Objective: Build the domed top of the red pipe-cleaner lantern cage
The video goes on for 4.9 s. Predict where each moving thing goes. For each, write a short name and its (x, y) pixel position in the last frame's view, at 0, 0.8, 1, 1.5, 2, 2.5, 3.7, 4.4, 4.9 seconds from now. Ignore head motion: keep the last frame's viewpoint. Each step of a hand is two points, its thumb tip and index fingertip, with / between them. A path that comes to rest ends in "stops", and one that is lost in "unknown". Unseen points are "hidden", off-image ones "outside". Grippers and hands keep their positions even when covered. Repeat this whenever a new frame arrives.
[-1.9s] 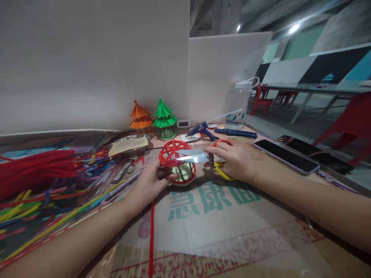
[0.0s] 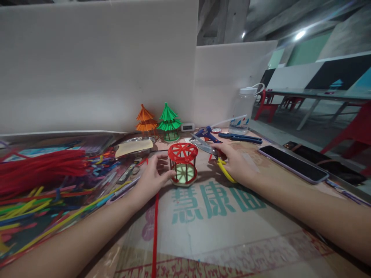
scissors with red and yellow handles: (216, 154) (213, 157) (212, 159) (213, 160) (211, 157) (212, 160) (213, 157) (211, 163) (212, 160)
left hand: (176, 170)/(169, 158) (178, 174)/(176, 167) (178, 175)/(176, 170) (180, 177)/(179, 169) (178, 175)/(178, 170) (173, 173)/(177, 170) (171, 174)/(177, 170) (170, 174)/(173, 174) (175, 175)/(178, 173)
right hand: (208, 161)/(208, 148) (208, 165)/(206, 149) (207, 165)/(206, 151) (209, 166)/(206, 153) (206, 165)/(204, 150) (209, 167)/(206, 153) (206, 167)/(206, 150) (206, 171)/(204, 156) (208, 168)/(207, 154)

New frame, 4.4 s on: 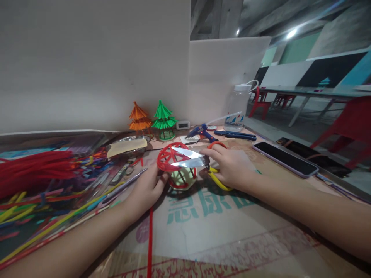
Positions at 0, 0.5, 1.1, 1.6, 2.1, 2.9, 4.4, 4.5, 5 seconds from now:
red pipe-cleaner lantern cage: (177, 166) (178, 165) (179, 167) (182, 166) (181, 165) (178, 166) (183, 157) stops
scissors with red and yellow handles: (206, 161) (208, 158) (211, 146) (211, 152) (218, 153) stops
long red pipe cleaner: (150, 233) (150, 233) (150, 233) (150, 233) (150, 233) (150, 233) (176, 185) (180, 191) (183, 180)
left hand: (165, 173)/(168, 173) (170, 174)/(173, 171) (167, 168)/(170, 164) (179, 180)/(176, 161) (177, 179)/(177, 164) (171, 173)/(173, 160) (159, 169)/(162, 173) (158, 165)/(165, 169) (173, 171)/(178, 175)
right hand: (202, 169)/(199, 154) (204, 166)/(202, 151) (208, 153)/(208, 140) (208, 149)/(203, 142) (193, 161)/(188, 158) (197, 162)/(198, 164) (201, 151)/(198, 153) (203, 148)/(201, 154) (192, 180)/(187, 183)

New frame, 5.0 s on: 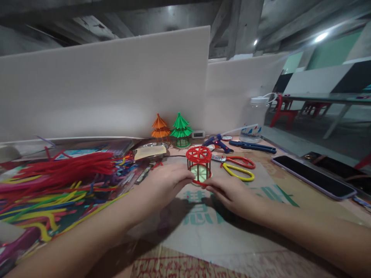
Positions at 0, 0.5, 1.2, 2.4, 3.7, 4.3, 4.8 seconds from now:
red pipe-cleaner lantern cage: (199, 164) (199, 164) (199, 164) (200, 155) (194, 152) stops
long red pipe cleaner: (201, 184) (201, 181) (204, 177) (219, 151) (248, 150) (247, 146) (243, 151)
left hand: (191, 176)/(194, 181) (142, 155)/(149, 157) (159, 162)/(162, 167) (204, 204)/(203, 184) (214, 202)/(211, 184) (238, 181)/(224, 163) (216, 176)/(213, 171)
right hand: (206, 187)/(202, 189) (211, 180)/(205, 184) (215, 178)/(206, 178) (212, 156)/(215, 166) (242, 150)/(244, 159) (241, 149)/(243, 159) (237, 155)/(235, 160)

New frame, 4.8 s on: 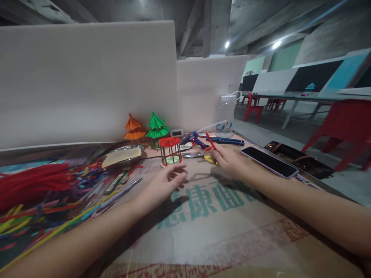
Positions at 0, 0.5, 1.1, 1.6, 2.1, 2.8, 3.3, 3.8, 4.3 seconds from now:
long red pipe cleaner: (213, 146) (189, 167) (190, 176) (198, 177) (198, 179) (198, 177) (196, 145) (202, 151) (190, 174)
left hand: (188, 173)/(188, 168) (172, 177)/(174, 176) (175, 179)/(176, 185) (178, 186)/(181, 185) (178, 186)/(180, 186) (178, 186)/(181, 186) (175, 183)/(177, 186) (180, 192)/(180, 194) (176, 182)/(177, 184)
right hand: (209, 150)/(208, 155) (189, 168)/(189, 171) (185, 179)/(181, 176) (185, 178)/(181, 180) (185, 181)/(180, 183) (184, 178)/(181, 181) (207, 130)/(211, 132) (183, 177)/(172, 178) (187, 171)/(188, 174)

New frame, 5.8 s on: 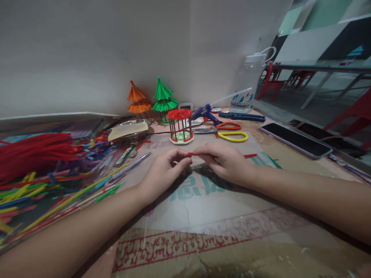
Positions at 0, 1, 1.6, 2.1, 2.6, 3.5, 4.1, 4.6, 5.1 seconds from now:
scissors with red and yellow handles: (222, 131) (222, 131) (222, 131) (222, 131) (222, 131) (221, 130) (231, 116) (231, 124) (231, 129)
long red pipe cleaner: (217, 155) (215, 155) (215, 155) (216, 156) (217, 148) (163, 145) (175, 150) (150, 178) (142, 192)
left hand: (192, 159)/(190, 160) (192, 159)/(190, 160) (193, 159)/(190, 161) (192, 157)/(190, 161) (186, 155)/(188, 154) (174, 112)/(176, 117) (196, 102)/(190, 115) (190, 113)/(194, 121) (194, 130)/(196, 137)
right hand: (200, 156)/(192, 156) (201, 156)/(191, 155) (202, 155)/(190, 155) (201, 156)/(190, 156) (201, 148)/(199, 151) (221, 132)/(215, 128) (228, 121)/(223, 110) (214, 143)/(216, 124) (211, 151)/(210, 128)

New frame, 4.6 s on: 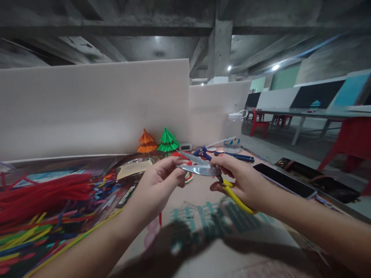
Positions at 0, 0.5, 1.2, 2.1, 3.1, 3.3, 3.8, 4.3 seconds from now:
scissors with red and yellow handles: (217, 172) (216, 177) (218, 180) (223, 171) stops
long red pipe cleaner: (161, 216) (155, 228) (155, 234) (193, 199) (208, 176) (213, 191) (214, 189) (210, 197)
left hand: (189, 167)/(191, 171) (192, 178)/(193, 183) (193, 183)/(197, 184) (177, 152)/(174, 157) (184, 181)/(177, 186) (184, 193)/(181, 198) (187, 199)/(184, 198) (191, 220)/(186, 203)
right hand: (207, 186)/(208, 169) (205, 193)/(203, 173) (207, 196)/(203, 173) (225, 176)/(219, 170) (206, 177)/(201, 181) (201, 194)/(200, 198) (202, 191)/(197, 190) (202, 198)/(200, 198)

